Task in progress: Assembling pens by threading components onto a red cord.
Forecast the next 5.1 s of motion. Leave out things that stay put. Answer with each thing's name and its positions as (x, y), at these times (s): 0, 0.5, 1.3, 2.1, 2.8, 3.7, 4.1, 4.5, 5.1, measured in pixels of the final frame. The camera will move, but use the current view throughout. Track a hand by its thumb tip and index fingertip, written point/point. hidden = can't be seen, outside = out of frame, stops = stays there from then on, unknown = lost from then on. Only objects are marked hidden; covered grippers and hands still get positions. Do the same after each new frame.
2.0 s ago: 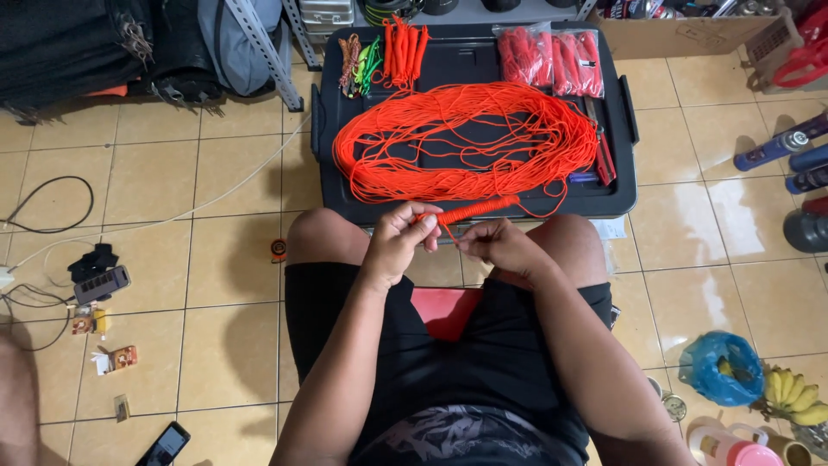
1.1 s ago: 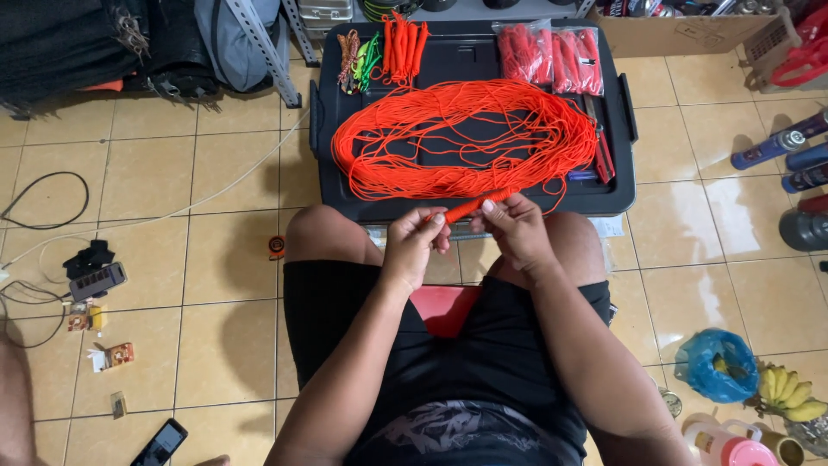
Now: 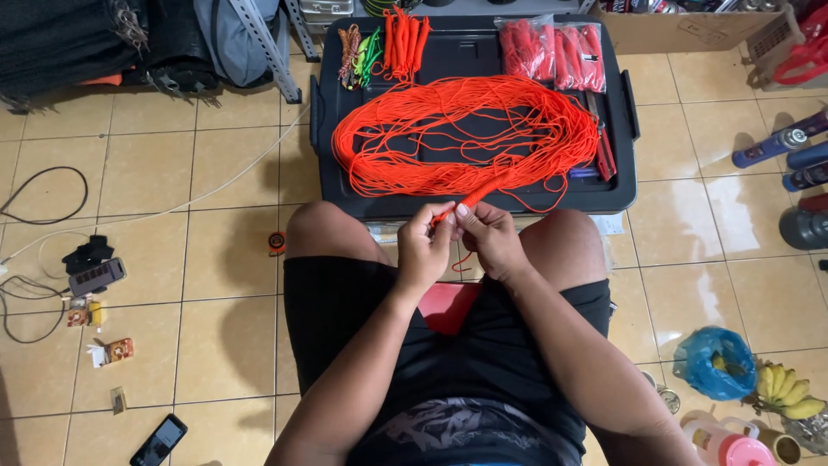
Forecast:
wrapped orange cord bundle: (476, 195) (472, 190) (482, 187) (455, 213) (482, 260) (473, 259) (462, 220) (462, 245) (449, 217)
left hand: (449, 213)/(453, 201) (443, 215)/(455, 200) (451, 212)/(449, 204) (428, 210)/(433, 205) (447, 240)/(451, 235) (441, 242)/(447, 238) (433, 215)/(436, 209) (441, 230)/(445, 228) (435, 211)/(437, 206)
right hand: (456, 204)/(457, 222) (467, 207)/(465, 225) (463, 203)/(460, 222) (446, 245)/(443, 240) (444, 236)/(445, 237) (449, 236)/(449, 237) (439, 246)/(442, 253) (456, 230)/(453, 230) (435, 245)/(435, 252)

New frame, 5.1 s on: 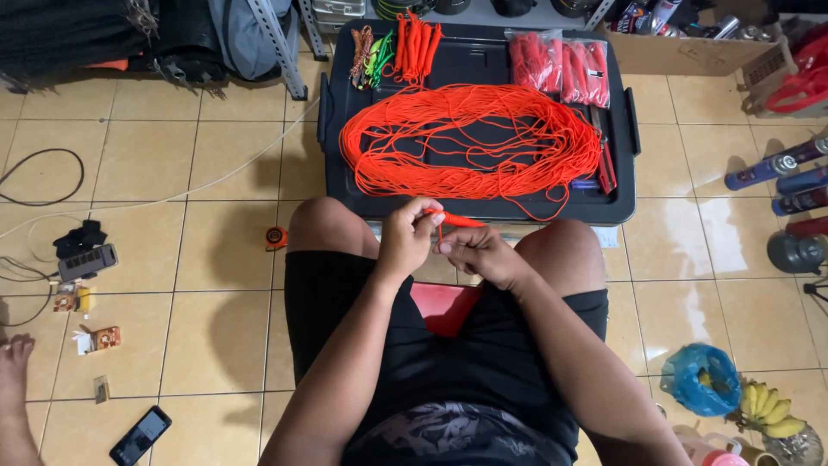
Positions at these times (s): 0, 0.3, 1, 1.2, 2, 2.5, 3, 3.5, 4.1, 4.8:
wrapped orange cord bundle: (457, 220) (463, 254) (457, 218) (456, 232) (455, 227) (448, 245) (449, 246) (432, 234) (417, 233) (433, 243)
left hand: (443, 214)/(445, 208) (446, 232)/(451, 229) (447, 215)/(447, 209) (450, 225)/(453, 221) (464, 218)/(456, 214) (455, 217)/(461, 211) (456, 210)/(469, 223) (415, 187)/(436, 198) (389, 189)/(412, 192) (418, 201)/(439, 202)
right hand: (442, 247)/(442, 254) (464, 231)/(462, 232) (444, 241)/(441, 241) (460, 223)/(458, 225) (463, 219)/(461, 224) (457, 220)/(464, 213) (465, 219)/(469, 218) (466, 252)/(465, 247) (433, 278)/(438, 274) (428, 291)/(435, 289)

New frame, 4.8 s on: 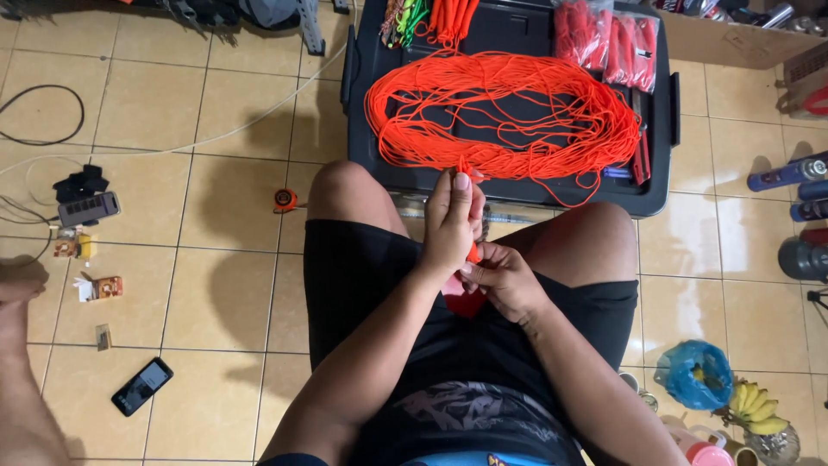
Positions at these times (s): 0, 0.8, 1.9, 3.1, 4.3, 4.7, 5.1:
wrapped orange cord bundle: (468, 220) (471, 225) (472, 232) (463, 226) (465, 222) (468, 216) (501, 203)
left hand: (461, 174)/(482, 177) (466, 181)/(486, 185) (470, 185)/(489, 189) (455, 185)/(478, 200) (459, 178)/(483, 189) (455, 166)/(482, 177) (507, 197)/(503, 178)
right hand: (455, 269)/(462, 268) (450, 282)/(461, 281) (448, 296)/(456, 293) (455, 281)/(471, 294) (457, 285)/(474, 297) (471, 286)/(482, 298) (523, 262)/(524, 270)

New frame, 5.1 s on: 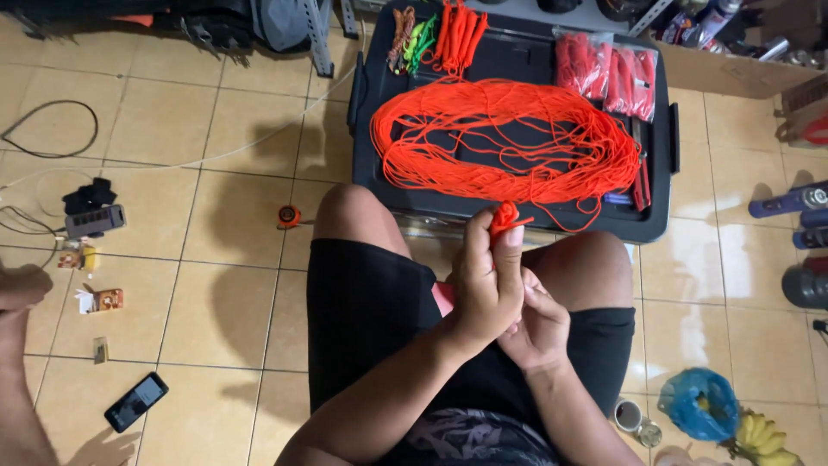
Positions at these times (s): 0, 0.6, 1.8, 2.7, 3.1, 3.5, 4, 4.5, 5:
wrapped orange cord bundle: (505, 233) (497, 235) (502, 248) (505, 247) (526, 266) (480, 244) (466, 227) (477, 229) (485, 213)
left hand: (510, 230)/(507, 211) (506, 234)/(502, 216) (504, 249)/(512, 230) (510, 253)/(511, 235) (542, 266)/(536, 241) (460, 202)/(493, 205) (451, 193)/(478, 196) (468, 188)/(492, 198) (481, 176)/(502, 187)
right hand: (525, 291)/(526, 299) (503, 288)/(513, 295) (501, 301)/(506, 295) (499, 301)/(498, 296) (513, 286)/(518, 289) (528, 307)/(533, 313) (510, 272)/(516, 282) (508, 276)/(514, 280) (518, 255)/(520, 259)

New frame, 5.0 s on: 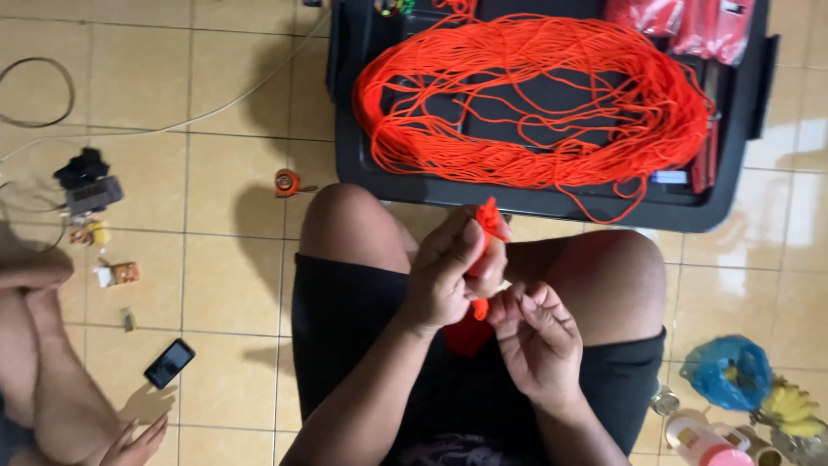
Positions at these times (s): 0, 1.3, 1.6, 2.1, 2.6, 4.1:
wrapped orange cord bundle: (484, 259) (492, 302) (512, 282) (494, 307) (502, 306) (513, 304)
left hand: (474, 229)/(505, 238) (509, 260)/(520, 262) (519, 267)/(521, 264) (518, 271)/(526, 286) (515, 264)/(519, 282) (531, 309)/(531, 300)
right hand: (527, 303)/(530, 310) (515, 285)/(520, 283) (521, 278)/(531, 278) (534, 290)/(534, 290) (531, 297)/(531, 300) (539, 298)/(573, 271)

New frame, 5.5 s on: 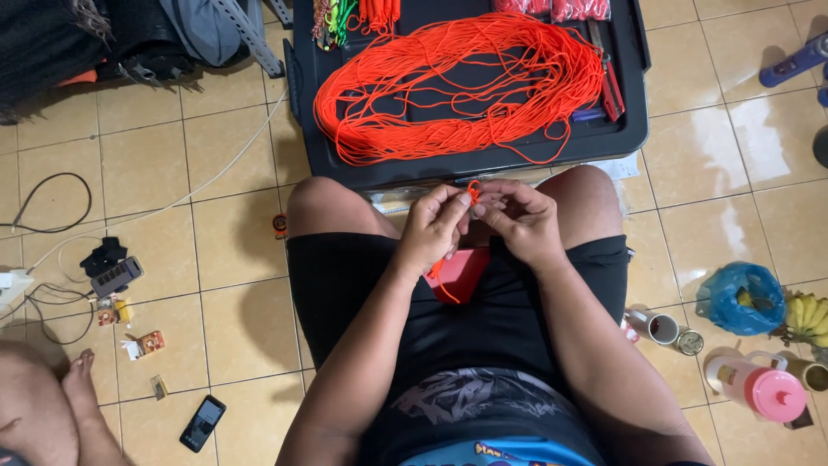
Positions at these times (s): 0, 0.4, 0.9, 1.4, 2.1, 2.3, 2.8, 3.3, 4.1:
wrapped orange cord bundle: (454, 229) (457, 225) (453, 232) (446, 237) (451, 231) (450, 231) (450, 229) (458, 220) (455, 208)
right hand: (474, 208)/(482, 186) (479, 206)/(491, 182) (477, 208)/(492, 189) (472, 209)/(492, 193) (480, 212)/(494, 199) (477, 215)/(490, 206) (492, 210)/(497, 192) (472, 208)/(482, 201) (472, 206)/(482, 204)

